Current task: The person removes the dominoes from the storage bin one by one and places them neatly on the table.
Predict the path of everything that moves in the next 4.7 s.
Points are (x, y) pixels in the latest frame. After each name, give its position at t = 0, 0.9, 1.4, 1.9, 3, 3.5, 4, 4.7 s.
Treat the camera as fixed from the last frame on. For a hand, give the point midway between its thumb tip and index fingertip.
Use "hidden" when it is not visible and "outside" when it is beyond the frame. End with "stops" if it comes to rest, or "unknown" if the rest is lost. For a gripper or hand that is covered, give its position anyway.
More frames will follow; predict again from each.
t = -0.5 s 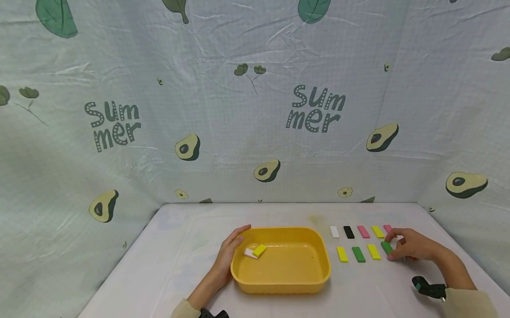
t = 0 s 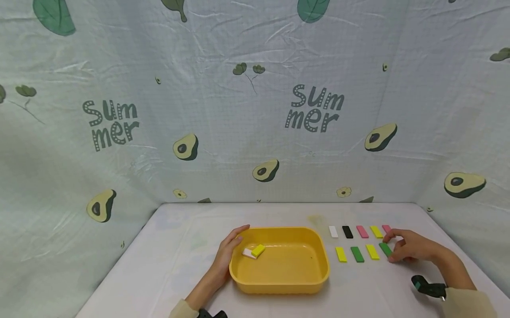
right hand: (381, 249) (383, 249) (383, 249) (383, 249) (383, 249) (383, 249) (382, 245) (289, 242)

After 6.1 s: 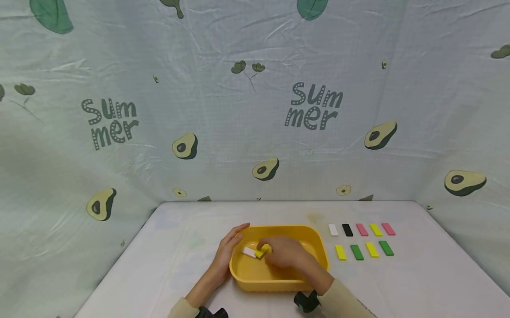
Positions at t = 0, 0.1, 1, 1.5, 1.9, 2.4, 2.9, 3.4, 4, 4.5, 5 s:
yellow domino: (262, 251) (263, 252) (264, 256) (266, 257) (275, 251) (325, 235) (378, 238) (401, 243) stops
right hand: (259, 255) (260, 254) (261, 258) (263, 260) (271, 253) (320, 238) (372, 238) (396, 243) (398, 246) stops

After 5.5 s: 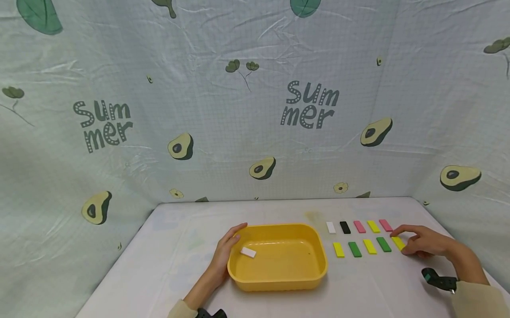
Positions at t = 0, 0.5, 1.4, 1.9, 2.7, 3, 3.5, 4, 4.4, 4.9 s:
white domino: (248, 252) (248, 252) (248, 252) (248, 252) (253, 256) (255, 257) (257, 260) (257, 261) (259, 258) (276, 247)

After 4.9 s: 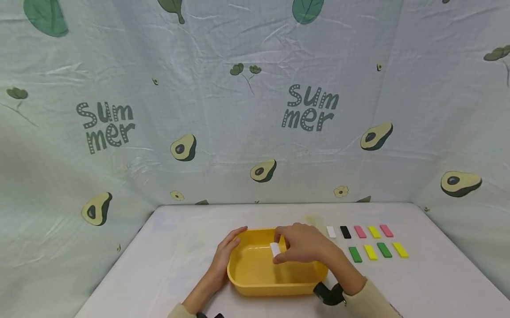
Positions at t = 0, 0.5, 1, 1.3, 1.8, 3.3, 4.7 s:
white domino: (276, 250) (323, 241) (347, 262) (349, 274) (349, 278) stops
right hand: (272, 254) (318, 244) (343, 264) (345, 273) (344, 279) stops

